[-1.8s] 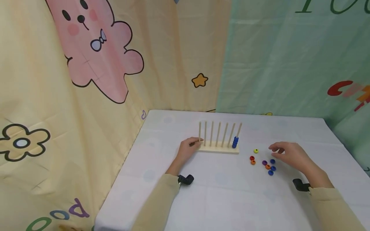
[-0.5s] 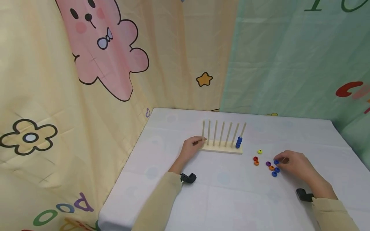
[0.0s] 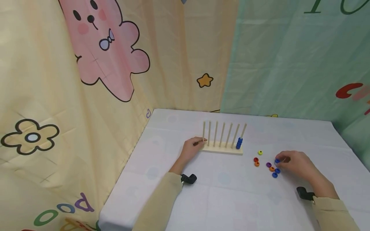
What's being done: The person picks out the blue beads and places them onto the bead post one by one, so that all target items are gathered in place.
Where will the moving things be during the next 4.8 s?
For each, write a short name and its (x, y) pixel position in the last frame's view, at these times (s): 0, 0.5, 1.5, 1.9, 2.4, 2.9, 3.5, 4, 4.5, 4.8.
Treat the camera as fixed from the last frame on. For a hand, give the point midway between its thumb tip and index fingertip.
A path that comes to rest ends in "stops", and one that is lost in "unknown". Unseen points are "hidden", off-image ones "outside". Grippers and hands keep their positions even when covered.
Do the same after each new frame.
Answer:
blue bead: (277, 160) (275, 152) (265, 138) (262, 136) (258, 132) (254, 128) (249, 125) (249, 124) (247, 124) (246, 125)
right hand: (276, 164) (274, 155) (265, 142) (261, 139) (258, 135) (254, 131) (249, 127) (248, 126) (245, 126) (244, 126)

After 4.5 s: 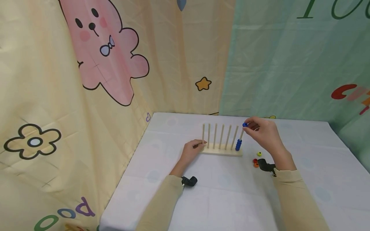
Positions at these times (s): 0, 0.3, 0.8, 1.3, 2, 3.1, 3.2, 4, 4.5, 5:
blue bead: (245, 125) (245, 126) (244, 127) (244, 127) (243, 130) (243, 133) (242, 133) (241, 135) (241, 137) (240, 139)
right hand: (244, 127) (243, 128) (242, 129) (241, 129) (241, 130) (240, 134) (240, 134) (239, 136) (239, 138) (238, 140)

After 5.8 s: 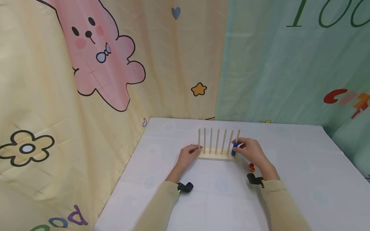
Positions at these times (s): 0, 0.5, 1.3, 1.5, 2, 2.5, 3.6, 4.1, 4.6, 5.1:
blue bead: hidden hidden (274, 175) (274, 175) (274, 175) (274, 175) (274, 175) (277, 172) (276, 169) (274, 165)
right hand: (232, 146) (237, 145) (255, 153) (259, 157) (269, 166) (274, 174) (274, 179) (277, 176) (276, 173) (273, 169)

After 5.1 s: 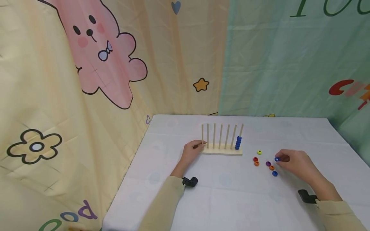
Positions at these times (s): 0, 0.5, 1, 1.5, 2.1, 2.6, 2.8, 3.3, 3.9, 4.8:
blue bead: (277, 159) (275, 155) (269, 152) (261, 144) (256, 140) (254, 137) (253, 136) (251, 132) (250, 127) (247, 123)
right hand: (276, 163) (273, 159) (268, 154) (261, 147) (255, 143) (253, 140) (251, 139) (250, 135) (248, 129) (246, 126)

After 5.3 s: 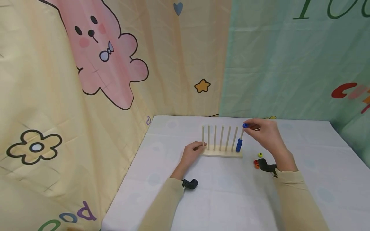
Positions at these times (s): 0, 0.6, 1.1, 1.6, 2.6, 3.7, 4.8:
blue bead: (245, 126) (244, 127) (244, 128) (243, 129) (242, 131) (242, 133) (241, 136)
right hand: (244, 128) (242, 128) (242, 129) (241, 130) (239, 132) (239, 135) (239, 138)

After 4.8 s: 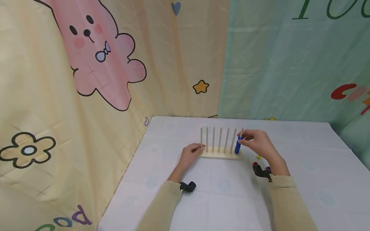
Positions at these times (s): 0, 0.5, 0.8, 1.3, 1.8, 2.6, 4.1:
right hand: (238, 140) (238, 142) (240, 141) (247, 145) (260, 157) (272, 175) (268, 184)

